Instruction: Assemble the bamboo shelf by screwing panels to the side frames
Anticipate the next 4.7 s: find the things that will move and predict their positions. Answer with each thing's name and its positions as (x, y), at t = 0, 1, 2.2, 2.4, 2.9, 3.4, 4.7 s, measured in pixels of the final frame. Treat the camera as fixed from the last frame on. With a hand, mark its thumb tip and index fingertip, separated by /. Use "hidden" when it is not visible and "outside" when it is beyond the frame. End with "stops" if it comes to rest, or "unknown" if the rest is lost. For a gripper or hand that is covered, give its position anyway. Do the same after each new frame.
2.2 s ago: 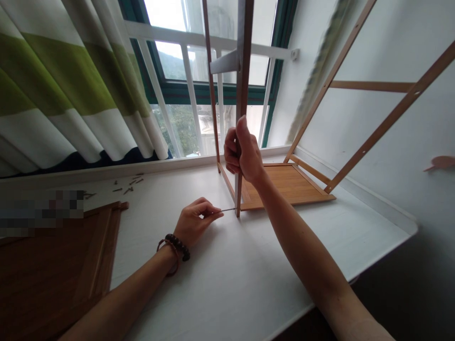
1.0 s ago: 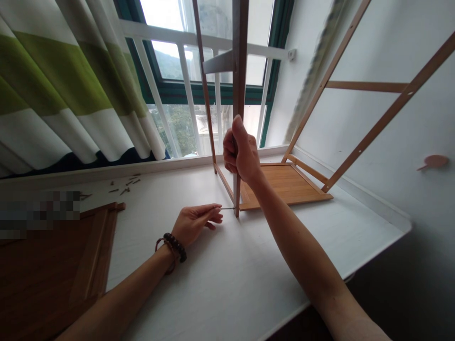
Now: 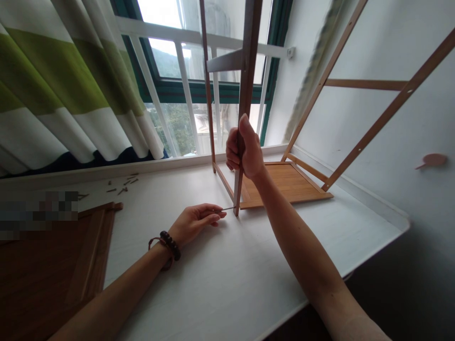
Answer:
left hand: (222, 216)/(223, 211) (221, 210)/(218, 204) (218, 205)/(220, 209) (223, 212)/(222, 208) (225, 210)/(222, 213) (224, 209)/(221, 202) (224, 211)/(228, 208)
right hand: (239, 113)/(237, 149) (235, 114)/(226, 145) (233, 119)/(233, 149) (234, 119)/(236, 149) (236, 118)/(237, 148) (232, 119)/(224, 146) (239, 115)/(223, 140)

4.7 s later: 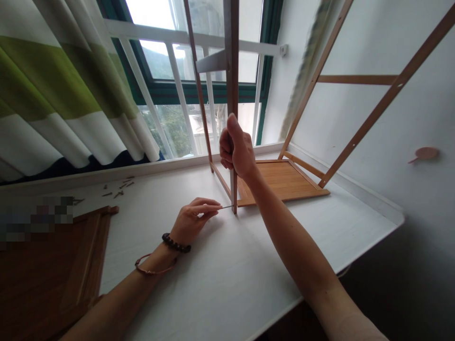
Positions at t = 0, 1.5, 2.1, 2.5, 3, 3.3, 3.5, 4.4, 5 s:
bamboo ladder-shaped side frame: (213, 62) (218, 62) (218, 64) (218, 67) (216, 67) (216, 67) (220, 67) (276, 87) (244, 69)
bamboo shelf panel: (278, 182) (278, 182) (278, 182) (278, 182) (266, 181) (263, 183) (260, 184) (256, 179) (256, 179)
left hand: (219, 212)/(222, 208) (221, 209)/(223, 206) (235, 211)/(233, 192) (235, 206)/(235, 194) (239, 205)/(237, 195) (236, 207)/(235, 196) (232, 212)/(230, 199) (243, 211)/(241, 196) (232, 214)/(235, 198)
right hand: (227, 116)/(212, 141) (236, 117)/(229, 148) (233, 121)/(227, 151) (253, 165)/(244, 172) (293, 175)/(303, 175) (293, 171)/(303, 172) (293, 171)/(298, 176) (304, 125)/(288, 122) (253, 101)/(246, 87)

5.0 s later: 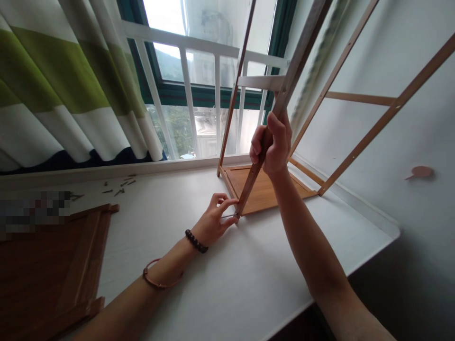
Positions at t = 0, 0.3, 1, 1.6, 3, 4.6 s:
bamboo ladder-shaped side frame: (262, 82) (245, 76) (235, 70) (232, 69) (292, 101) (248, 77)
bamboo shelf panel: (263, 187) (263, 187) (263, 187) (273, 186) (268, 186) (291, 172)
small metal hex key: (227, 216) (230, 215) (231, 216) (231, 214) (237, 216) (243, 210)
left hand: (236, 219)/(239, 203) (237, 216)/(239, 204) (242, 219)/(240, 205) (244, 217)/(240, 203) (244, 217)/(248, 202) (250, 212)/(250, 197)
right hand: (270, 113)/(263, 99) (258, 113)/(240, 129) (263, 205)/(252, 192) (250, 206)/(239, 195) (253, 212)/(245, 208) (261, 128)/(252, 148)

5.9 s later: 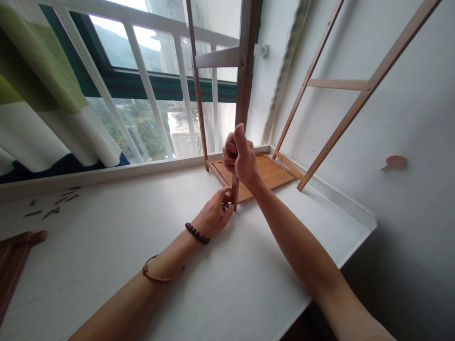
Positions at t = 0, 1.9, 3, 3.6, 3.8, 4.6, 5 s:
left hand: (232, 206)/(234, 191) (219, 197)/(227, 210) (227, 201)/(230, 207) (229, 202)/(219, 212) (227, 202)/(216, 217) (223, 203)/(229, 203) (220, 203)/(222, 201)
right hand: (237, 127)/(217, 149) (235, 126)/(224, 149) (236, 130)/(225, 153) (235, 129)/(224, 153) (233, 128)/(227, 154) (232, 131)/(218, 149) (232, 131)/(219, 151)

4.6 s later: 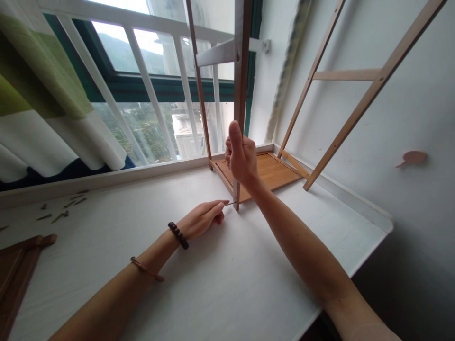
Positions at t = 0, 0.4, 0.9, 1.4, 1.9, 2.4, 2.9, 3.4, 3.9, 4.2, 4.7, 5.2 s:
bamboo ladder-shaped side frame: (217, 54) (216, 53) (224, 57) (217, 53) (217, 54) (222, 56) (221, 55) (227, 57) stops
left hand: (225, 205)/(232, 204) (222, 205)/(225, 203) (226, 217)/(235, 211) (221, 210)/(224, 207) (223, 206)/(222, 197) (220, 213)/(224, 212) (222, 210)/(224, 208) (226, 216)/(226, 215) unknown
right hand: (232, 130)/(219, 150) (232, 130)/(219, 151) (238, 129)/(224, 151) (232, 128)/(215, 146) (233, 127)/(225, 154) (237, 127)/(226, 152) (236, 127)/(219, 148) (239, 125)/(229, 152) (241, 125)/(233, 152) (239, 127)/(225, 150) (241, 124)/(237, 152) (240, 124)/(234, 153)

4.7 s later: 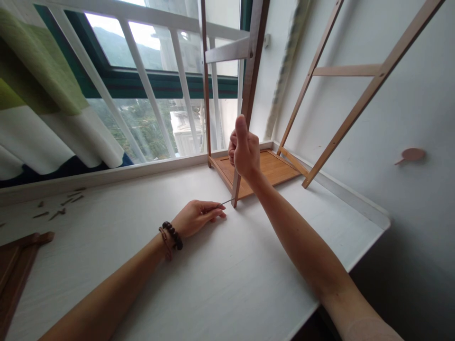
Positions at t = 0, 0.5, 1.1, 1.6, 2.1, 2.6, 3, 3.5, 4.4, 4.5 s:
left hand: (224, 211)/(228, 214) (221, 210)/(223, 213) (222, 210)/(225, 213) (220, 209)/(223, 211) (224, 210)/(226, 211) (220, 208)/(224, 210) (222, 206)/(223, 214) (202, 203)/(210, 193) (237, 183)/(238, 187) (235, 182)/(236, 191)
right hand: (240, 120)/(235, 149) (239, 120)/(233, 150) (240, 125)/(223, 146) (239, 122)/(236, 149) (238, 123)/(233, 148) (240, 121)/(231, 148) (239, 124)/(234, 148) (225, 175)/(224, 173) (243, 199)/(229, 182) (243, 200)/(227, 183)

